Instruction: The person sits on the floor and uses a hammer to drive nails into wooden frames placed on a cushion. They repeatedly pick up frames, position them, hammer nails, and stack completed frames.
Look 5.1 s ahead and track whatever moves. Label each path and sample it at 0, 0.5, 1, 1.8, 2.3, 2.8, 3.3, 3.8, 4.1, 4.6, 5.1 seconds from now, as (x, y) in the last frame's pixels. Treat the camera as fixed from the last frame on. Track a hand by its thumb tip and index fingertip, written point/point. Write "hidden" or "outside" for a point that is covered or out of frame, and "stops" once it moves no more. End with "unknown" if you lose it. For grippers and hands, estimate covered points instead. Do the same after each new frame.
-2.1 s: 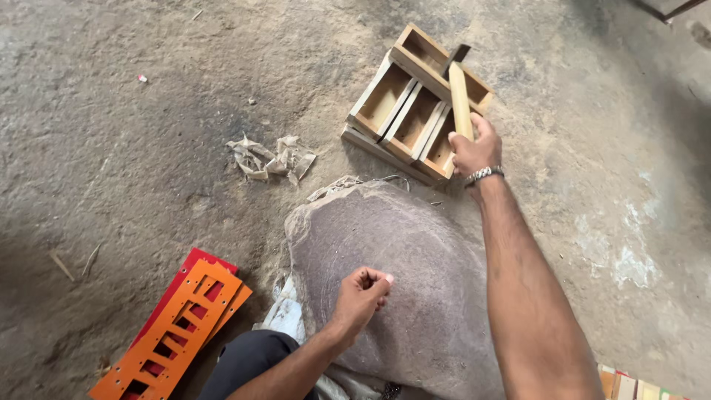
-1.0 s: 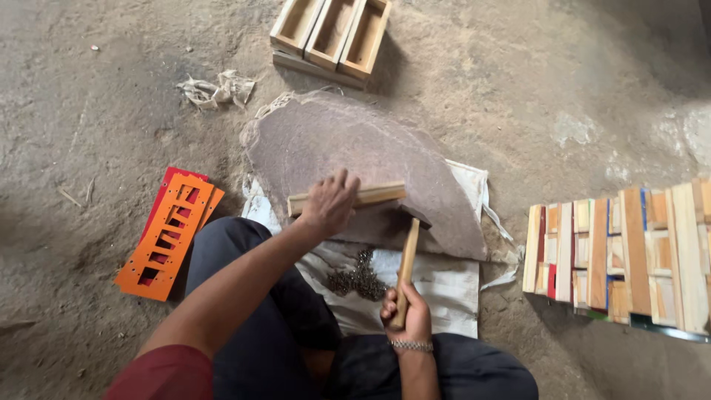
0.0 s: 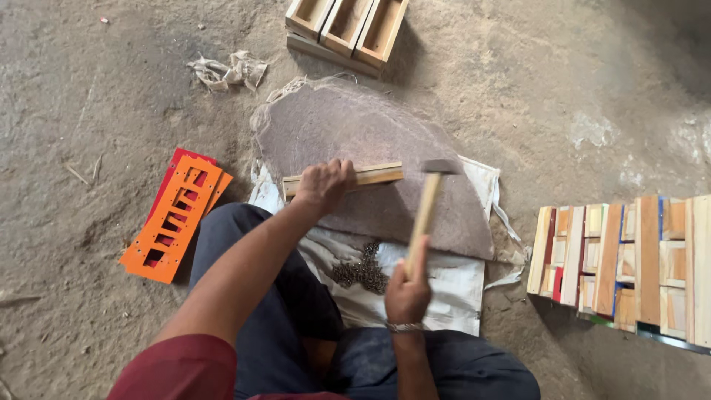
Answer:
wooden-handled hammer: (424, 211) (414, 252) (413, 257) (347, 228) (424, 234) (426, 231) (433, 235) (421, 228) stops
wooden box frame: (347, 180) (351, 179) (382, 194) (392, 189) (365, 173) (365, 173) (365, 173) (365, 180) (355, 186) (349, 188) (360, 181)
orange faceplate with cutouts: (172, 219) (172, 219) (172, 219) (172, 219) (172, 219) (174, 207) (331, 153) (364, 174) (354, 180) (348, 182) (359, 174)
left hand: (343, 177)/(340, 170) (314, 184)/(315, 174) (344, 201)/(342, 163) (352, 203)/(343, 181) (276, 160)/(254, 138) (208, 218)/(178, 188) (329, 176)/(334, 142) (333, 190)/(305, 153) (329, 199)/(300, 164) (298, 200)/(309, 143) (309, 187)/(318, 137)
right hand: (405, 261)/(434, 239) (398, 259)/(413, 245) (413, 267)/(440, 248) (368, 276)/(392, 247) (419, 245)/(440, 229) (402, 243)/(428, 235) (410, 256)/(446, 252) (408, 203)/(446, 183) (384, 215)/(423, 189) (391, 222)/(400, 167) (402, 213)/(412, 157)

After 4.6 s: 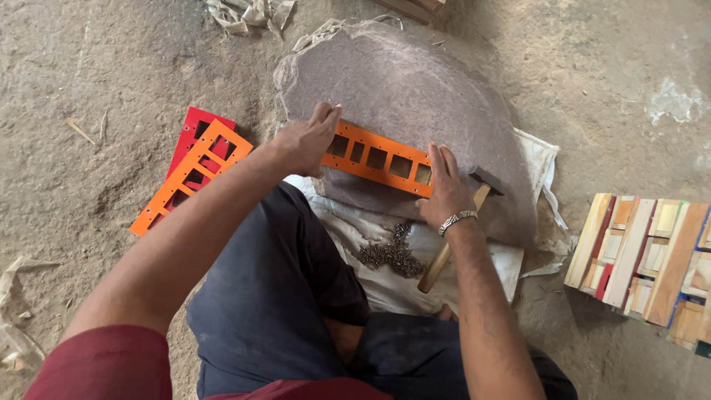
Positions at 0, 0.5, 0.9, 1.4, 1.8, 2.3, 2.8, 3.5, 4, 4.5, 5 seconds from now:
wooden-handled hammer: (462, 220) (462, 220) (462, 220) (462, 220) (469, 238) (471, 227) (484, 235) (508, 218) (497, 218) (509, 196) (481, 191)
wooden box frame: (375, 163) (387, 154) stops
orange faceplate with cutouts: (375, 158) (387, 148) stops
left hand: (316, 173)/(331, 106) (329, 158)/(342, 98) (345, 160)/(332, 134) (350, 153)/(325, 115) (378, 261)/(385, 252) (393, 254)/(393, 250) (405, 182)/(409, 175) (426, 149)/(426, 146) (429, 152)/(431, 148) (431, 148)/(438, 135) (430, 150)/(436, 117)
right hand: (418, 203)/(436, 142) (430, 192)/(450, 129) (414, 190)/(462, 153) (429, 209)/(472, 179) (413, 263)/(458, 249) (422, 246)/(450, 235) (424, 244)/(438, 233) (445, 237)/(440, 231) (439, 244)/(464, 227) (441, 244)/(476, 217) (432, 240)/(461, 210)

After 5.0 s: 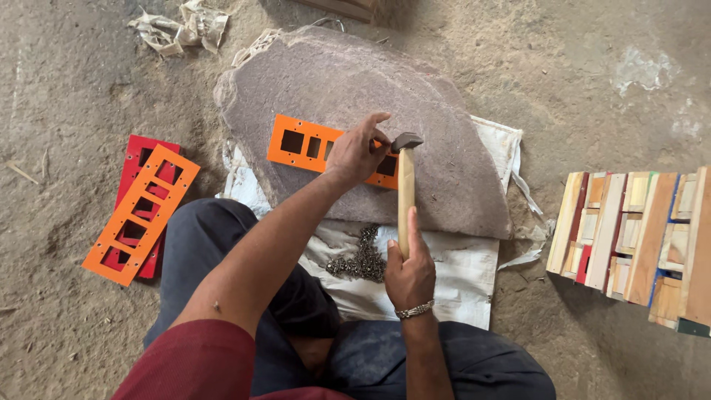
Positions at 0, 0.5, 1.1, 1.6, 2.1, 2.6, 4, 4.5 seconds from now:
wooden-handled hammer: (407, 191) (411, 192) (410, 195) (612, 315) (470, 199) (426, 229) (422, 234) (427, 238)
left hand: (386, 149)/(387, 115) (386, 149)/(384, 114) (384, 149)/(383, 112) (374, 142)/(378, 111) (375, 142)/(378, 113) (373, 132)/(378, 101) (363, 259)/(363, 257) (357, 198)/(353, 200)
right hand: (392, 241)/(418, 207) (394, 241)/(421, 208) (393, 243)/(419, 210) (492, 267)/(595, 297) (412, 233)/(445, 214) (402, 263)/(436, 235) (413, 238)/(420, 227) (414, 242)/(418, 239)

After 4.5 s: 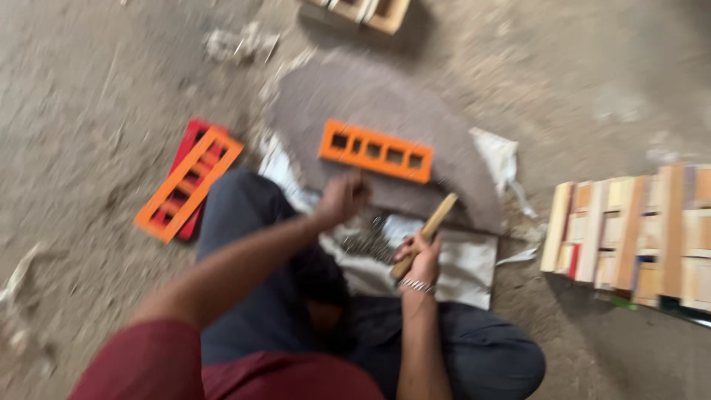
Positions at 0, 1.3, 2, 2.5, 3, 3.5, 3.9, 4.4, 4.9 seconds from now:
wooden-handled hammer: (431, 228) (437, 229) (375, 170) (374, 162) (373, 166) (506, 148) (374, 169) (372, 178) (424, 232)
left hand: (371, 188)/(367, 190) (350, 132)/(354, 131) (350, 131)/(356, 122) (350, 134)/(349, 107) (351, 134)/(348, 105) (340, 130)/(338, 104) (341, 125)/(331, 101) (341, 128)/(336, 108) (352, 169)/(366, 123)
right hand: (419, 230)/(423, 230) (422, 240)/(441, 227) (366, 212)/(388, 180) (366, 203)/(382, 170) (365, 206)/(384, 174) (404, 166)/(426, 147) (365, 206)/(387, 176) (363, 218)/(381, 189) (397, 253)/(433, 236)

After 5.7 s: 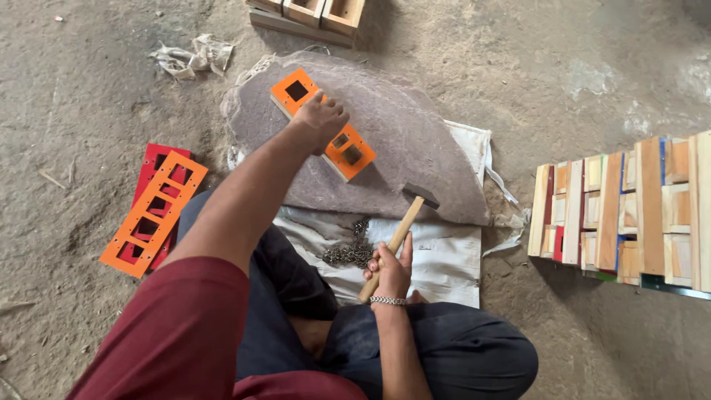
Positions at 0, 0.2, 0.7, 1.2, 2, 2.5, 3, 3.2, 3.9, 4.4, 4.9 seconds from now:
wooden-handled hammer: (401, 233) (399, 233) (390, 186) (380, 188) (413, 228) (389, 229) (399, 227) (399, 223) (399, 224) (390, 199) (384, 186)
wooden box frame: (321, 129) (333, 140) (331, 150) (335, 150) (318, 162) stops
orange faceplate with cutouts: (323, 124) (332, 144) (331, 163) (335, 164) (317, 157) stops
left hand: (322, 143)/(344, 112) (330, 162)/(345, 125) (343, 181)/(346, 137) (341, 180)/(344, 135) (349, 251)/(358, 233) (352, 259)/(351, 252) (356, 222)/(358, 222) (339, 154)/(345, 157) (357, 152)/(360, 151) (360, 152)/(363, 152) (358, 153)/(356, 125)
right hand: (381, 245)/(408, 230) (380, 244)/(407, 230) (379, 237)/(401, 205) (374, 235)/(394, 200) (396, 244)/(421, 222) (376, 251)/(399, 221) (383, 246)/(408, 221) (383, 244)/(409, 222) (381, 245)/(409, 223) (376, 243)/(399, 211) (373, 228)/(391, 195)

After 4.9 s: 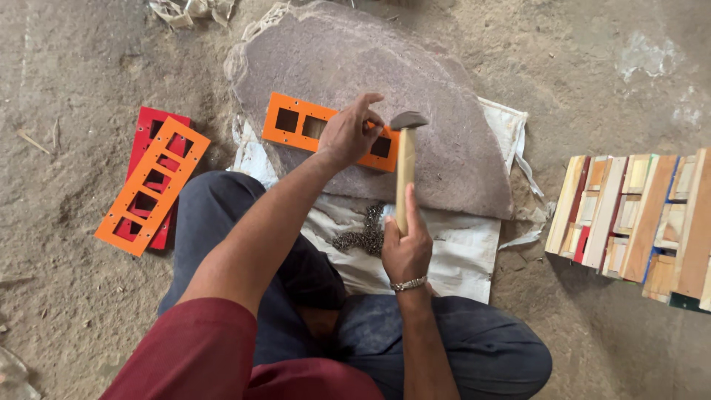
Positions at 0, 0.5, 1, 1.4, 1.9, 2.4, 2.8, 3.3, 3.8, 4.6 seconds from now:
wooden-handled hammer: (405, 172) (406, 174) (611, 289) (455, 158) (425, 207) (435, 222) (438, 227) stops
wooden box frame: (331, 137) (331, 137) (331, 137) (331, 137) (331, 137) (333, 139) (381, 153) stops
orange faceplate with cutouts: (331, 132) (331, 132) (331, 132) (331, 132) (331, 132) (334, 132) (381, 146) stops
left hand: (377, 129)/(378, 97) (379, 129)/(376, 95) (367, 124)/(372, 96) (370, 122)/(370, 103) (369, 120)/(370, 100) (288, 142)/(311, 88) (359, 192)/(366, 171) (359, 233)/(356, 237) (364, 213)/(368, 214) (345, 119)/(347, 118)
right hand: (389, 217)/(412, 184) (391, 216)/(415, 184) (463, 223)/(483, 205) (416, 209)/(447, 191) (401, 238)/(434, 210) (422, 229)/(433, 216) (427, 228)/(437, 216) (426, 227)/(438, 215) (424, 227)/(436, 218) (421, 237)/(452, 223)

